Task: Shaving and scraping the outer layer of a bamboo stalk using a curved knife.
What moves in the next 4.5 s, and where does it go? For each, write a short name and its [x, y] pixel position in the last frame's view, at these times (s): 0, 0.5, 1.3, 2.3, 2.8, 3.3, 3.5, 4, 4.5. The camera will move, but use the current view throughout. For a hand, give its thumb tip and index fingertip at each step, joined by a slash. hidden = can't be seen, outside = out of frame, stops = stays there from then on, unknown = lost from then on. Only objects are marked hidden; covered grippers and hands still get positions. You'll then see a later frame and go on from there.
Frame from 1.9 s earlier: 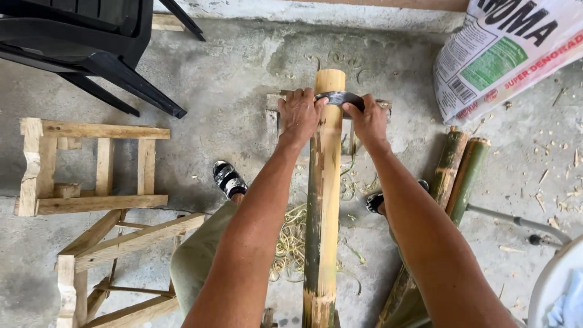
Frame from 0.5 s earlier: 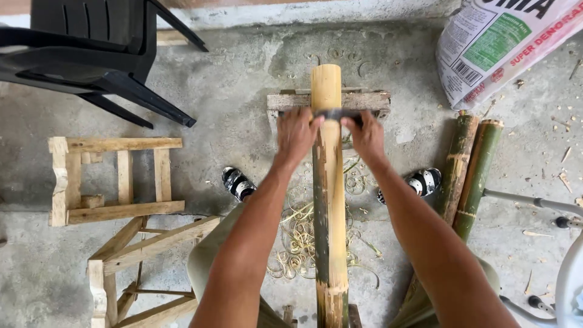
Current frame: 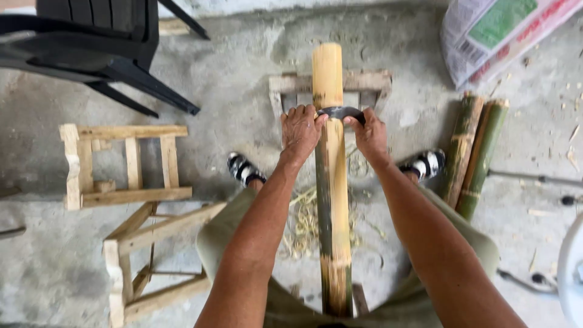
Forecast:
curved knife: [333, 112] [332, 255] [332, 225] [321, 260] [250, 189] [239, 189] [236, 196] [295, 154] [327, 69]
partly peeled bamboo stalk: [332, 182] [332, 182] [332, 182] [332, 182] [327, 205] [323, 200] [322, 207] [323, 170] [323, 170]
left hand: [324, 119]/[313, 118] [319, 261]/[311, 254] [319, 231]/[309, 225] [304, 268]/[294, 272] [250, 221]/[260, 224] [244, 220]/[255, 226] [238, 231]/[249, 235] [273, 177]/[266, 189] [316, 72]/[303, 77]
right hand: [345, 118]/[361, 120] [346, 263]/[364, 267] [344, 230]/[359, 234] [339, 263]/[355, 264] [309, 250]/[337, 240] [305, 245]/[332, 231] [304, 253]/[333, 235] [344, 220]/[366, 209] [341, 72]/[352, 76]

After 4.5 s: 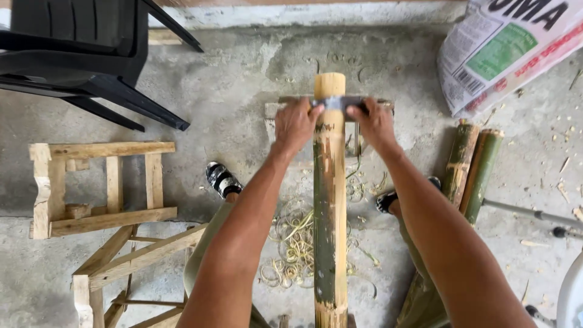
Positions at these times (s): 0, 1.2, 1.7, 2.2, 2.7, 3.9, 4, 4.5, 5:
curved knife: [334, 102] [329, 272] [331, 111] [331, 126] [325, 260] [328, 139] [326, 166] [313, 269] [323, 80]
left hand: [324, 106]/[309, 110] [314, 278]/[303, 268] [320, 116]/[309, 120] [320, 129]/[308, 130] [312, 266]/[301, 262] [317, 147]/[304, 148] [314, 169]/[304, 172] [301, 270]/[290, 271] [312, 84]/[303, 90]
right hand: [350, 106]/[360, 108] [347, 277]/[360, 282] [351, 114]/[358, 118] [347, 133]/[357, 135] [343, 266]/[357, 275] [344, 151]/[359, 155] [341, 174]/[361, 177] [334, 279]/[346, 282] [339, 87]/[355, 89]

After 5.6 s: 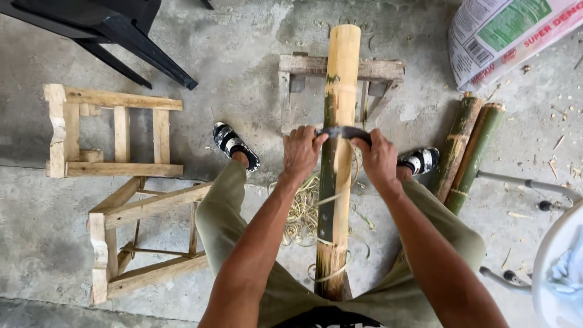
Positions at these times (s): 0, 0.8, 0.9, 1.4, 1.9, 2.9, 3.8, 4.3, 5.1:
curved knife: [339, 132] [337, 102] [337, 67] [336, 88] [326, 237] [332, 94] [331, 149] [339, 78] [319, 246]
left hand: [327, 135]/[315, 136] [325, 106]/[314, 114] [326, 70]/[314, 77] [325, 94]/[313, 99] [313, 239]/[304, 234] [322, 99]/[312, 106] [318, 154]/[306, 159] [328, 82]/[316, 84] [307, 250]/[296, 241]
right hand: [357, 135]/[367, 140] [356, 103]/[365, 105] [357, 70]/[368, 73] [352, 97]/[367, 99] [343, 246]/[355, 256] [353, 96]/[364, 101] [353, 154]/[361, 161] [355, 84]/[367, 88] [339, 255]/[349, 257]

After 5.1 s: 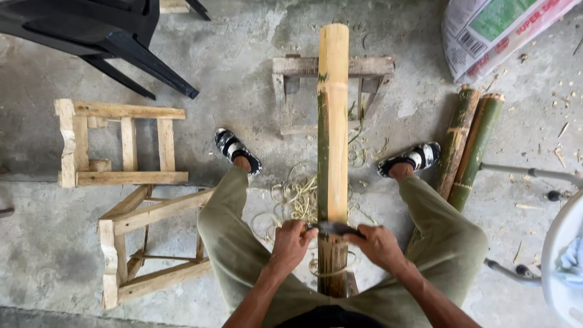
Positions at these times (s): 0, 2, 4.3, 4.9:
curved knife: [328, 227] [223, 137] [229, 157] [230, 161]
partly peeled bamboo stalk: [332, 160] hidden [325, 145] [319, 158]
left hand: [317, 229]/[305, 222] [238, 178]/[224, 167] [234, 189]/[220, 184] [231, 198]/[219, 197]

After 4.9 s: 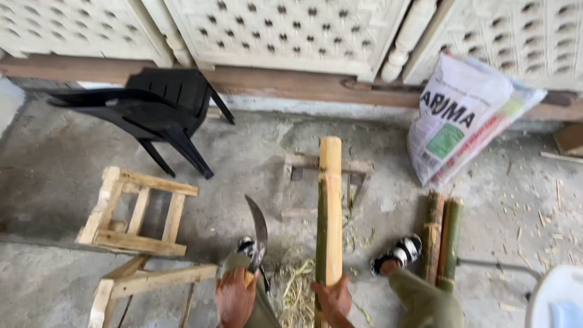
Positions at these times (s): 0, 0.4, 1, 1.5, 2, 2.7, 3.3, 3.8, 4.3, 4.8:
curved knife: [261, 237] [249, 239] [319, 205] [341, 144] [341, 165] [332, 293] [342, 154] [343, 220] [336, 245] [340, 146]
left hand: [257, 272]/[245, 270] [251, 271]/[238, 273] [306, 216]/[301, 225] [335, 148]/[324, 156] [336, 167]/[323, 174] [324, 283]/[308, 289] [339, 155]/[326, 159] [337, 221]/[323, 228] [328, 241]/[314, 250] [335, 147]/[323, 153]
right hand: [313, 286]/[339, 277] [319, 278]/[338, 269] [390, 223]/[399, 220] [353, 150]/[357, 152] [352, 172]/[357, 176] [349, 305]/[359, 315] [351, 159]/[359, 160] [356, 226]/[364, 234] [352, 255]/[360, 261] [349, 150]/[358, 154]

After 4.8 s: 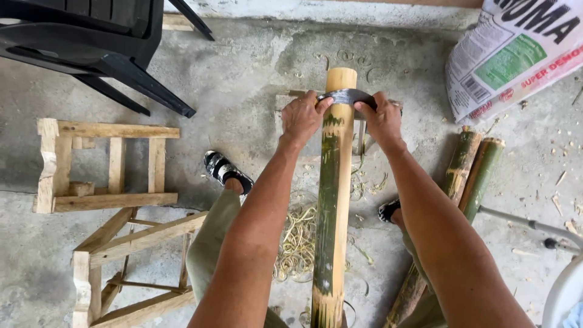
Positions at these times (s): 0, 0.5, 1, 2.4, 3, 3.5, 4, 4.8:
curved knife: [342, 96] [339, 166] [324, 275] [322, 280] [341, 93] [336, 131] [317, 277] [333, 120]
left hand: [333, 101]/[316, 105] [328, 172]/[312, 175] [308, 278]/[294, 279] [308, 283]/[297, 276] [332, 97]/[317, 104] [327, 136]/[312, 138] [303, 279]/[291, 281] [324, 124]/[310, 130]
right hand: [354, 104]/[368, 105] [356, 175]/[369, 173] [342, 286]/[350, 289] [340, 289]/[354, 295] [353, 101]/[369, 104] [352, 139]/[366, 143] [335, 289]/[349, 297] [350, 124]/[363, 128]

